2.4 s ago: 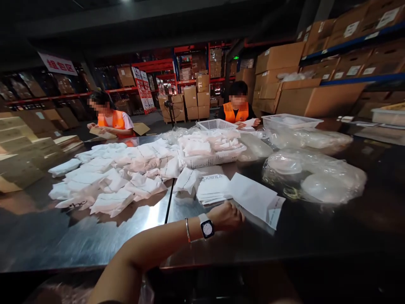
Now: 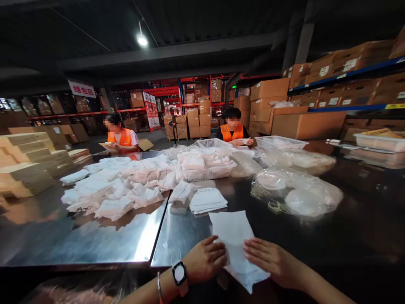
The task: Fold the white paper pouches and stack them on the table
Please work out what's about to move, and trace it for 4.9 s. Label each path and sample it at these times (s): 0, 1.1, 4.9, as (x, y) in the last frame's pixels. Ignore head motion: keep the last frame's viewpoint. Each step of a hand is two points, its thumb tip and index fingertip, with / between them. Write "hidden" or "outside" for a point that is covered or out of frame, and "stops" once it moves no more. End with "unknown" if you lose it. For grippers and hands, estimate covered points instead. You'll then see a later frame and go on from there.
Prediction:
left hand: (224, 263)/(227, 261) (211, 233)/(215, 241) (210, 204)/(210, 208)
right hand: (261, 267)/(244, 258) (256, 233)/(254, 242) (282, 182)/(286, 188)

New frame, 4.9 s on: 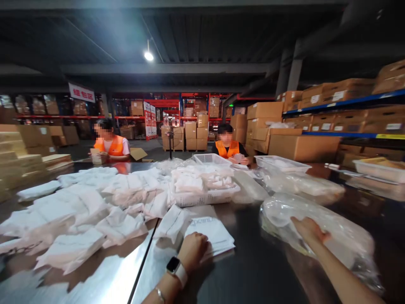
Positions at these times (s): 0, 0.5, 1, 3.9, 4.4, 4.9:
white paper pouch: (211, 233) (211, 233) (212, 234) (229, 246) (238, 253) (248, 262)
round translucent plastic lid: (288, 221) (265, 248) (205, 262) hidden hidden hidden
left hand: (206, 244)/(206, 250) (202, 243)/(202, 243) (199, 240)/(200, 242) unknown
right hand: (293, 215)/(297, 224) (276, 264)/(264, 253) (213, 275)/(207, 275) (215, 282)/(217, 274) unknown

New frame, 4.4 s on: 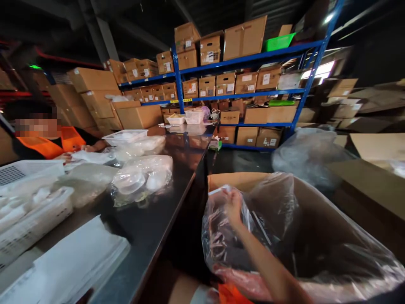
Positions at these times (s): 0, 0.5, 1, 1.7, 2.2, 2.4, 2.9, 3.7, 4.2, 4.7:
white paper pouch: (71, 266) (82, 262) (91, 254) (94, 289) (92, 278) (107, 293) (110, 280) (100, 287) (103, 285) (119, 260)

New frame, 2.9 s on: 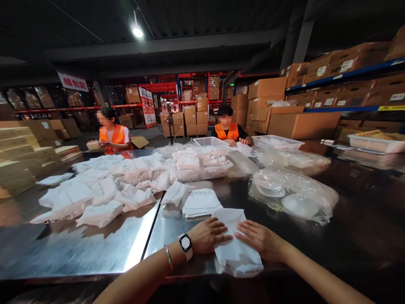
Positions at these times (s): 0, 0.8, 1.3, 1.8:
white paper pouch: (235, 241) (232, 237) (232, 238) (242, 235)
left hand: (223, 248)/(232, 239) (213, 224)/(214, 236) (212, 223)/(212, 236) (237, 238)/(241, 228)
right hand: (250, 244)/(235, 236) (252, 232)/(248, 242) (250, 229)/(255, 245) (256, 229)/(258, 239)

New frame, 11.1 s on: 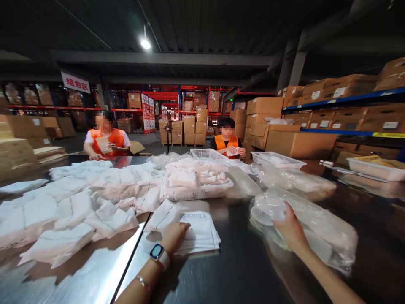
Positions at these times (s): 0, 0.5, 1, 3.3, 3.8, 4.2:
white paper pouch: (199, 231) (199, 224) (202, 215) (233, 245) (235, 251) (241, 250)
round translucent plastic lid: (272, 215) (209, 238) (212, 244) hidden hidden hidden
left hand: (185, 228)/(189, 230) (193, 227)/(200, 222) (204, 235)/(214, 221) (220, 259)/(214, 241) (219, 260)/(221, 240) (208, 251)/(223, 231)
right hand: (277, 219)/(283, 206) (216, 247)/(212, 242) (218, 247)/(210, 251) (221, 265)/(213, 265) unknown

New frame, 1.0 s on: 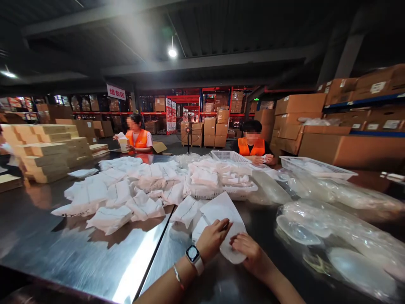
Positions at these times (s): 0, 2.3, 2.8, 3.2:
white paper pouch: (223, 215) (255, 251) (259, 258) (265, 258)
left hand: (225, 235)/(236, 223) (242, 262)/(235, 244) (240, 262)/(242, 243) (229, 251)/(245, 235)
right hand: (240, 249)/(231, 251) (242, 268)/(234, 266) unknown

